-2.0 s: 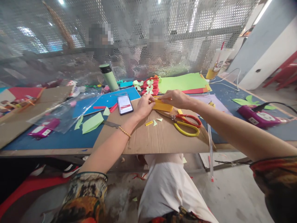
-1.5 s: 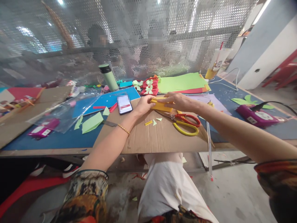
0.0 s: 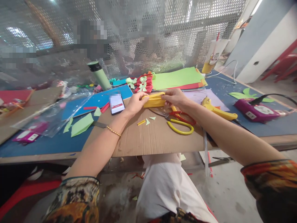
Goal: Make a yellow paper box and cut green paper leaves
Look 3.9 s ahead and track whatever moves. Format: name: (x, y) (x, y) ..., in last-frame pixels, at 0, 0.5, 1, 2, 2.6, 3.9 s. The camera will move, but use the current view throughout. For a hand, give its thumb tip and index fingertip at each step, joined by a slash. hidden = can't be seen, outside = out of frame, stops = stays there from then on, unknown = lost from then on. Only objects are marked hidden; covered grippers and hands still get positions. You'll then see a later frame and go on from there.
right hand: (161, 98)/(162, 101) (162, 101)/(159, 99) (160, 101)/(155, 95) (159, 101)/(159, 102) (159, 98)/(159, 101) (159, 99)/(157, 93)

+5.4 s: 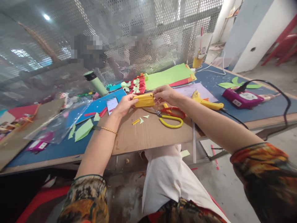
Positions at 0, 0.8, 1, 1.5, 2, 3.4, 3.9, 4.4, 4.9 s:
folded yellow paper box: (144, 100) (139, 99) (139, 100) (140, 102) (140, 105) (131, 104) (133, 100) (135, 100) (137, 102)
left hand: (140, 100)/(138, 99) (132, 97)/(132, 95) (132, 98)/(131, 97) (134, 101)/(135, 100) (134, 103)/(134, 102) (123, 97)/(124, 99) (126, 97)/(126, 98) (130, 100)/(130, 100) (133, 102)/(132, 101)
right hand: (152, 99)/(152, 96) (151, 98)/(147, 97) (147, 101)/(145, 101) (148, 101)/(145, 105) (147, 102)/(149, 102) (148, 109)/(140, 112) (149, 102)/(143, 105) (147, 100)/(141, 103) (148, 103)/(145, 107)

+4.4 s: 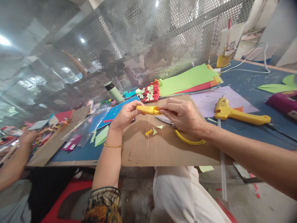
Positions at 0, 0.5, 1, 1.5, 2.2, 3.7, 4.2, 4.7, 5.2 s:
folded yellow paper box: (148, 110) (150, 111) (151, 109) (152, 109) (153, 109) (157, 112) (158, 115) (153, 111) (151, 114)
left hand: (143, 110)/(144, 108) (146, 111)/(145, 109) (147, 110)/(146, 109) (147, 110)/(146, 110) (147, 110)/(146, 110) (153, 113)/(153, 111) (157, 115)/(158, 113) (148, 112)/(149, 111) (145, 114)/(145, 113)
right hand: (161, 109)/(155, 112) (162, 112)/(158, 116) (164, 108)/(163, 113) (165, 106)/(164, 109) (164, 106)/(160, 104) (165, 110)/(163, 109) (165, 113)/(164, 113) (165, 102)/(167, 104) (155, 123)/(155, 111)

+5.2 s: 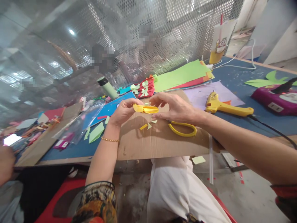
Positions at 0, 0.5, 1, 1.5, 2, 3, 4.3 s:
folded yellow paper box: (145, 109) (145, 106) (148, 105) (149, 106) (152, 106) (158, 90) (158, 94)
left hand: (139, 109)/(140, 108) (144, 106)/(142, 106) (147, 107)/(148, 103) (150, 107)/(148, 105) (150, 105)/(151, 99) (154, 100)/(146, 96) (150, 103)/(149, 92)
right hand: (149, 118)/(149, 106) (152, 110)/(151, 104) (158, 109)/(151, 98) (158, 105)/(150, 101) (158, 104)/(152, 99) (168, 92)/(166, 81) (166, 96)/(163, 86)

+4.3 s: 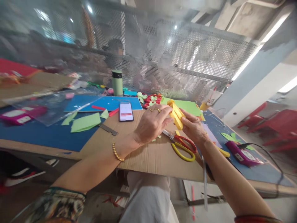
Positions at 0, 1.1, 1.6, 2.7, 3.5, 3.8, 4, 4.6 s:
folded yellow paper box: (176, 115) (176, 114) (163, 124) stops
left hand: (171, 119)/(174, 110) (166, 112)/(165, 101) (167, 122)/(160, 117) (162, 121)/(158, 117) (158, 118)/(158, 116) (158, 118)/(159, 116) (157, 118)/(158, 116) (161, 121)/(159, 117)
right hand: (180, 118)/(178, 110) (181, 117)/(179, 109) (168, 123)/(164, 111) (167, 120)/(171, 124) (168, 120)/(168, 122) (169, 121)/(169, 122) (168, 120)/(168, 121) (167, 120)/(165, 122)

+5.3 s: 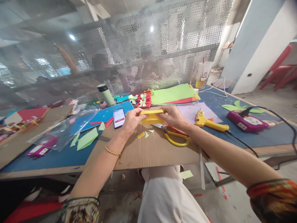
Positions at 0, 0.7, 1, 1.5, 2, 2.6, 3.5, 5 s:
left hand: (150, 114)/(144, 116) (150, 114)/(146, 115) (149, 113)/(145, 111) (151, 120)/(148, 107) (149, 120)/(148, 112) (148, 117)/(144, 109) (147, 117)/(147, 110) unknown
right hand: (158, 113)/(158, 117) (156, 113)/(158, 117) (153, 113)/(157, 115) (153, 118)/(158, 116) (153, 120)/(156, 115) (154, 118)/(158, 111) (153, 118)/(157, 113) (160, 111)/(163, 108)

